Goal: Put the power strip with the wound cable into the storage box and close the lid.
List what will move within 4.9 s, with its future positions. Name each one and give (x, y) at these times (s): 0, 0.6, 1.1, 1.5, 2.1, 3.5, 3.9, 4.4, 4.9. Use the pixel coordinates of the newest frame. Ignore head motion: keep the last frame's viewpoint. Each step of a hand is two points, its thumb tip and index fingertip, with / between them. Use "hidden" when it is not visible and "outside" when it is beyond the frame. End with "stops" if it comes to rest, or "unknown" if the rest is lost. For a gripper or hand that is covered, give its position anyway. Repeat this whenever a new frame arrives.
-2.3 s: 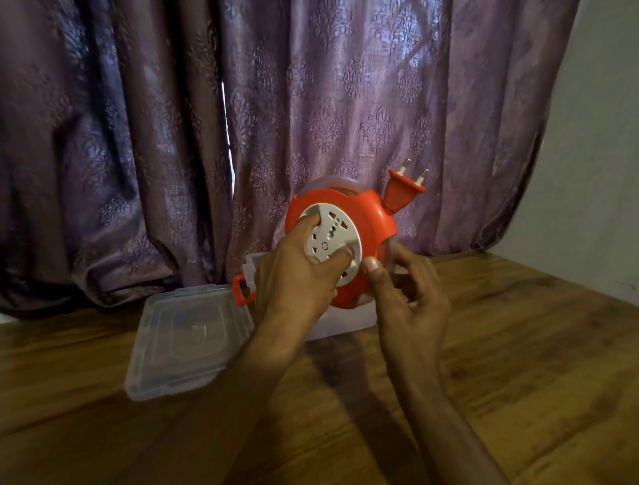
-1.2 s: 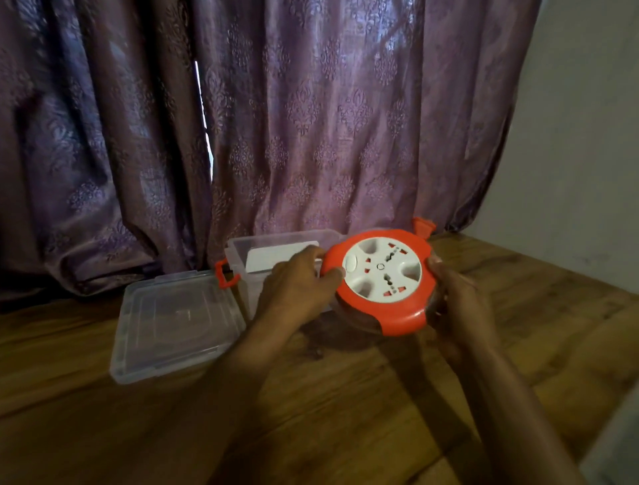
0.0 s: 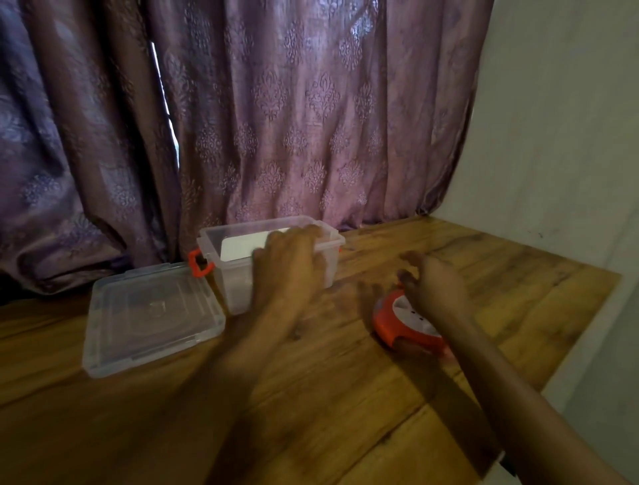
orange and white round power strip: (409, 320) (409, 320) (409, 320) (409, 320) (458, 332) (280, 251) (291, 270) (289, 306) (284, 313)
clear storage box with orange latches: (258, 265) (279, 287) (295, 330) (290, 342) stops
left hand: (320, 251)/(322, 228) (263, 274)/(276, 270) (292, 304)/(300, 311) (461, 369)/(441, 348) (455, 361)/(430, 323) (244, 218)/(240, 199) (255, 233)/(256, 225) (234, 256)/(259, 257) (273, 244)/(264, 267)
right hand: (401, 272)/(402, 255) (341, 263)/(328, 260) (367, 300)/(348, 288) (433, 276)/(434, 269) (453, 312)/(464, 322) (329, 231)/(347, 224) (342, 247)/(351, 235) (330, 256)/(334, 271) (318, 269)/(310, 259)

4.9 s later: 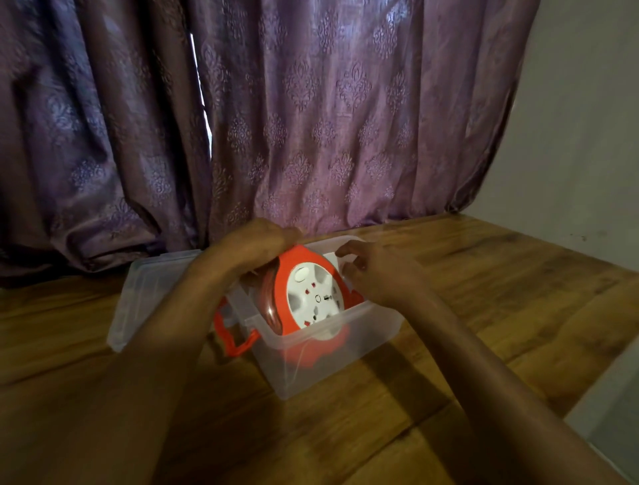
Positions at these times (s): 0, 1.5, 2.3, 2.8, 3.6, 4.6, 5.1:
clear plastic lid: (158, 294) (158, 294) (177, 298) (152, 270) (107, 240) (298, 271) (300, 271)
left hand: (300, 234)/(290, 257) (243, 228)/(252, 228) (132, 297)/(119, 289) (128, 212)/(120, 209) (212, 169)/(215, 138) (382, 307)/(397, 315) (371, 306)/(391, 303)
right hand: (343, 261)/(335, 251) (360, 250)/(349, 249) (335, 249)/(324, 250) (335, 246)/(326, 247) (326, 237)/(317, 246) (393, 246)/(395, 235) (385, 251)/(385, 245)

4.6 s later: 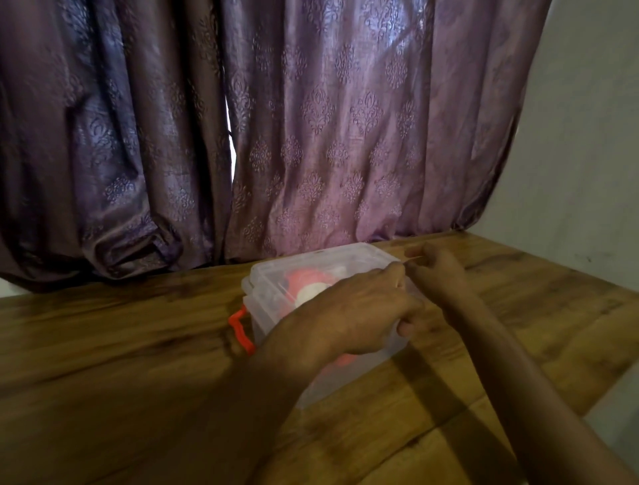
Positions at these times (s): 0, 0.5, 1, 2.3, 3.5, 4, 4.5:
clear storage box with orange latches: (334, 350) (334, 350) (334, 350) (334, 350) (334, 350) (338, 335) (335, 331)
clear plastic lid: (321, 282) (323, 281) (324, 290) (335, 287) (340, 282) (336, 286) (332, 285)
left hand: (393, 319)/(407, 326) (383, 317)/(402, 315) (287, 259)/(270, 273) (270, 260)/(254, 279) (295, 266)/(279, 259) (329, 277)/(326, 258) (333, 281)/(332, 260)
right hand: (402, 262)/(404, 251) (394, 266)/(394, 261) (389, 264)/(393, 260) (237, 351)/(281, 319) (287, 289)/(293, 296) (393, 257)/(395, 277) (386, 256)/(392, 276)

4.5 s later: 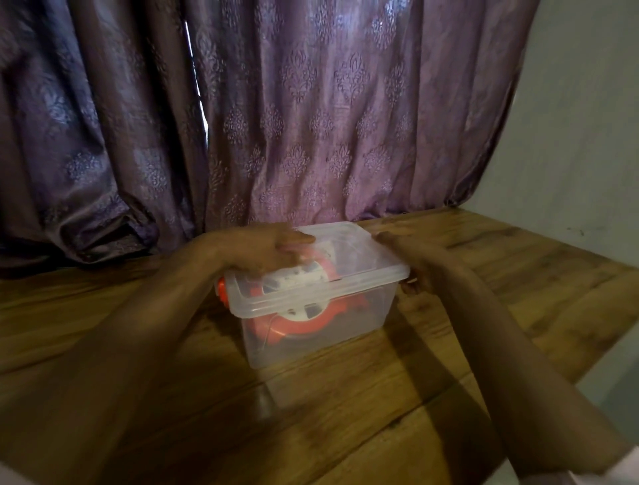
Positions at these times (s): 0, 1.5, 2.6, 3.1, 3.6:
clear storage box with orange latches: (315, 312) (323, 300) (332, 240) stops
clear plastic lid: (315, 264) (310, 251) (324, 212) (324, 210) (328, 209)
left hand: (314, 260)/(315, 238) (332, 288)/(338, 252) (336, 229)/(333, 220) (321, 236)/(319, 223) (334, 243)/(322, 209)
right hand: (373, 233)/(379, 254) (376, 231)/(380, 225) (385, 206)/(377, 210) (384, 203)/(379, 211) (388, 209)/(389, 201)

